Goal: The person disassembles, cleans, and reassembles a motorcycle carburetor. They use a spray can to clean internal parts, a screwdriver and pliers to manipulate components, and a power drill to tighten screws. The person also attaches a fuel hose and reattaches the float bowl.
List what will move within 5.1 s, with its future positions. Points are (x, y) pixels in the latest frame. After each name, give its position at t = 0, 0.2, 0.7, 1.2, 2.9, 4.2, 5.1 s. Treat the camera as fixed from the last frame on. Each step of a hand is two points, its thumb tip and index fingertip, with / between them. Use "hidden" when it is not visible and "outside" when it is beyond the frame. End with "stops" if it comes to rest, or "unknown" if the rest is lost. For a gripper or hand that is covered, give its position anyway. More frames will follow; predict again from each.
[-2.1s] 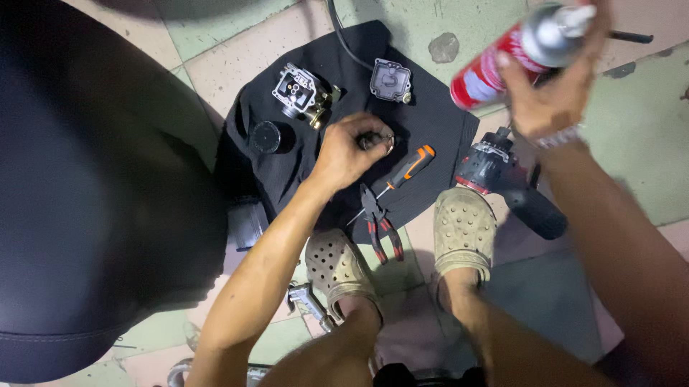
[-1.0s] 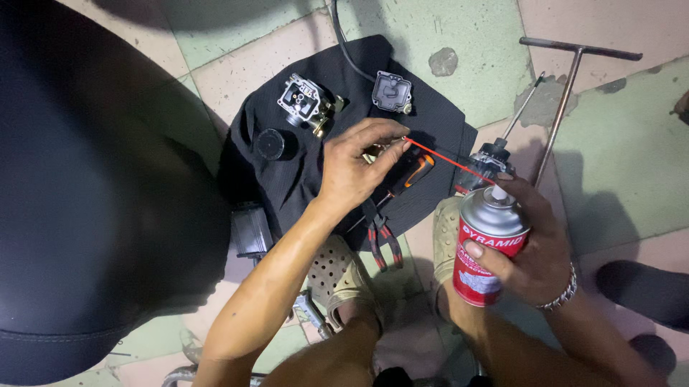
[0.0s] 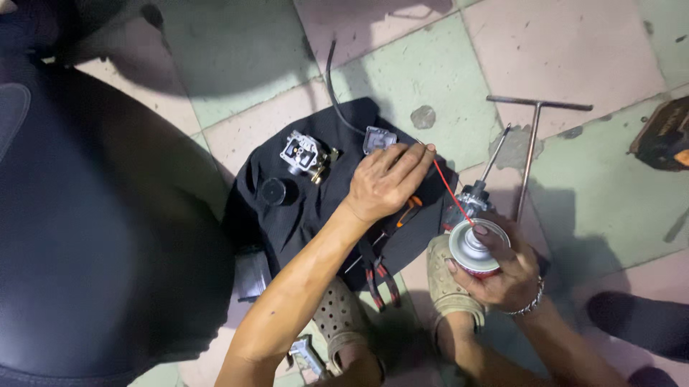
red spray can with straw: (477, 253) (480, 253) (484, 250) (487, 249) (432, 141) hidden hidden
slender brass carburetor jet: (423, 144) (426, 146) (426, 144) (428, 143) hidden (194, 342) (194, 340)
metal air blow gun with orange hose: (306, 354) (306, 354) (306, 354) (306, 354) (306, 354) (252, 341) (253, 338)
left hand: (416, 171)/(430, 146) (417, 174)/(433, 147) (419, 171)/(434, 144) (419, 167)/(435, 142) (281, 321)/(281, 317) (195, 343)/(187, 342) (198, 341)/(191, 340)
right hand: (449, 261)/(475, 223) (458, 256)/(494, 219) (463, 253)/(505, 217) (463, 253)/(504, 216) (452, 214)/(454, 174) (221, 365)/(233, 357) (218, 361)/(244, 356)

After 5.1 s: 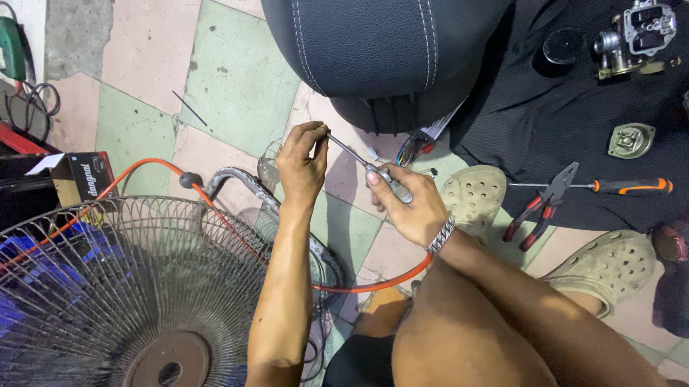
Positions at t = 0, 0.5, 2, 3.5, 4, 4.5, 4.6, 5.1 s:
slender brass carburetor jet: (325, 132) (329, 131) hidden hidden hidden hidden hidden outside
metal air blow gun with orange hose: (385, 181) (373, 189) (380, 171) (389, 305) (381, 300) (417, 267) stops
left hand: (325, 136)/(325, 129) (328, 134)/(328, 126) (298, 141)/(294, 132) unknown
right hand: (370, 174)/(371, 188) (352, 197)/(367, 194) (367, 178)/(368, 183) (381, 291)/(368, 262) (378, 290)/(366, 262) (532, 267)/(524, 233) (593, 287)/(591, 241) outside

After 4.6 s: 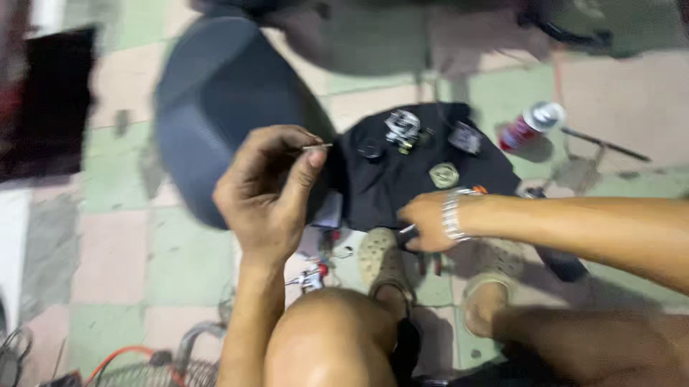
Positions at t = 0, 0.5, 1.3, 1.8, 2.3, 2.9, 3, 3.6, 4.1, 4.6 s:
slender brass carburetor jet: (317, 147) (405, 138) (441, 146) (460, 164) hidden hidden hidden hidden hidden hidden
silver carburetor body: (403, 129) (403, 129) (451, 157) (459, 177) (451, 192) (450, 197) (451, 197) (444, 205) stops
left hand: (323, 148)/(314, 143) (402, 137)/(401, 132) (436, 151)/(434, 141) (454, 172)/(455, 157) (444, 191)/(456, 177) (447, 193)/(448, 176) (444, 194)/(450, 178) (442, 202)/(453, 183) (445, 198)/(454, 186) (439, 199)/(456, 178)
right hand: (413, 246)/(410, 223) (457, 180)/(474, 157) (449, 174)/(476, 131) (459, 193)/(481, 148) (450, 207)/(468, 161) (448, 214)/(465, 164) (449, 214)/(465, 165) (451, 223)/(464, 171) (451, 225)/(463, 176) (450, 226)/(463, 177)

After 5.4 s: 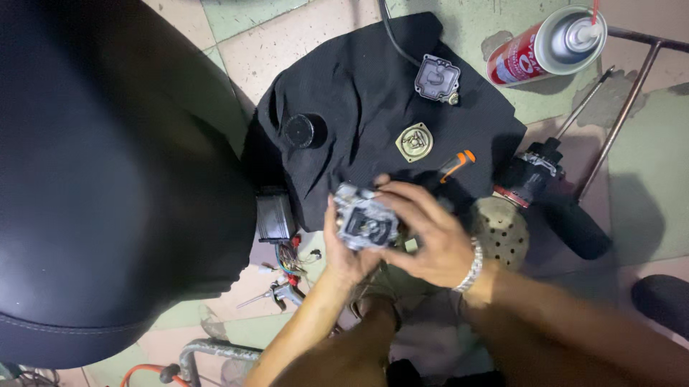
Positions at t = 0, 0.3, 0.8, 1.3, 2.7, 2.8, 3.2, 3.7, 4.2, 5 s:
silver carburetor body: (366, 219) (345, 203) (339, 186) (347, 182) (341, 181) (341, 183) (343, 183) (340, 188) (372, 202) (449, 179)
orange and black screwdriver: (445, 174) (432, 182) (505, 209) (475, 224) (471, 230) (477, 247) (470, 246) (466, 247) (419, 205) (419, 205)
left hand: (329, 194)/(374, 186) (311, 185)/(362, 180) (325, 175)/(351, 156) (336, 171)/(358, 158) (348, 175)/(354, 164) (351, 181)/(351, 157) (351, 180)/(352, 159) (348, 184)/(350, 165) (350, 188)/(379, 177) (416, 144)/(415, 137)
right hand: (377, 254)/(376, 194) (449, 199)/(439, 163) (530, 236)/(531, 207) (508, 250)/(507, 211) (507, 260)/(502, 224) (507, 254)/(507, 240) (492, 274)/(496, 241) (482, 265)/(487, 238) (414, 236)/(434, 163) (445, 210)/(456, 152)

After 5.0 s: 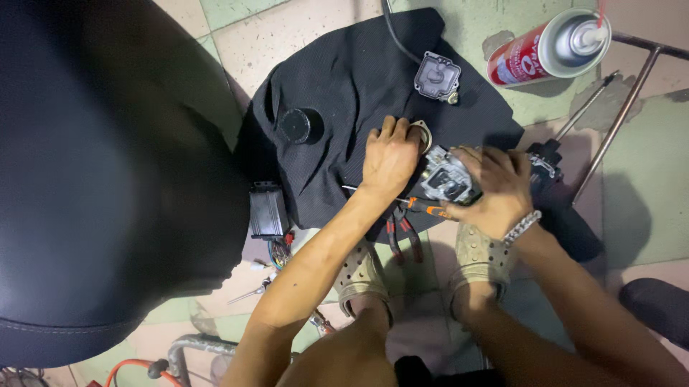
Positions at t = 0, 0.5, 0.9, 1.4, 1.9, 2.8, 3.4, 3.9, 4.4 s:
red spray can with straw: (547, 52) (547, 52) (539, 41) (510, 169) (469, 199) (478, 195) (471, 163) (471, 150) (473, 138)
silver carburetor body: (449, 180) (429, 176) stops
small brass carburetor jet: hidden hidden hidden (389, 83) (378, 89) (380, 87) (352, 80) stops
left hand: (415, 141)/(414, 135) (413, 141)/(409, 135) (419, 147)/(422, 134) (377, 88)/(380, 78) (364, 92)/(370, 86) (367, 88)/(365, 80) (352, 87)/(350, 71) (350, 85)/(348, 72) (357, 88)/(346, 68)
right hand: (444, 209)/(455, 150) (494, 122)/(584, 63) (515, 77)/(588, 22) (500, 166)/(574, 87) (459, 187)/(494, 115) (448, 193)/(481, 124) (433, 189)/(398, 170) (430, 182)/(388, 169) (425, 171)/(386, 149)

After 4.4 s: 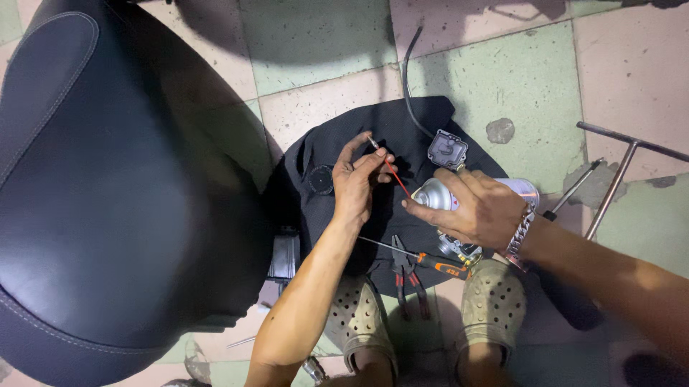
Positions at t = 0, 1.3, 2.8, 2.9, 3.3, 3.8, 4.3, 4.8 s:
red spray can with straw: (477, 198) (472, 197) (405, 190) (405, 190) hidden hidden hidden hidden
metal air blow gun with orange hose: (259, 327) (259, 327) (259, 327) (259, 327) (265, 304) (245, 330) (217, 345) (207, 350)
small brass carburetor jet: (374, 143) (372, 142) hidden hidden (259, 305) (227, 309) (222, 297) (219, 301)
left hand: (380, 152)/(371, 135) (378, 151)/(368, 134) (298, 293)/(292, 283) (277, 308)/(274, 304) (254, 310)/(255, 304) (223, 314)/(225, 303) (211, 306)/(218, 294) (208, 305)/(215, 300)
right hand: (435, 225)/(403, 203) (433, 225)/(402, 204) (461, 233)/(444, 190) (429, 274)/(403, 237) (287, 316)/(305, 298) (261, 320)/(277, 297) (237, 323)/(250, 329) (229, 324)/(253, 335)

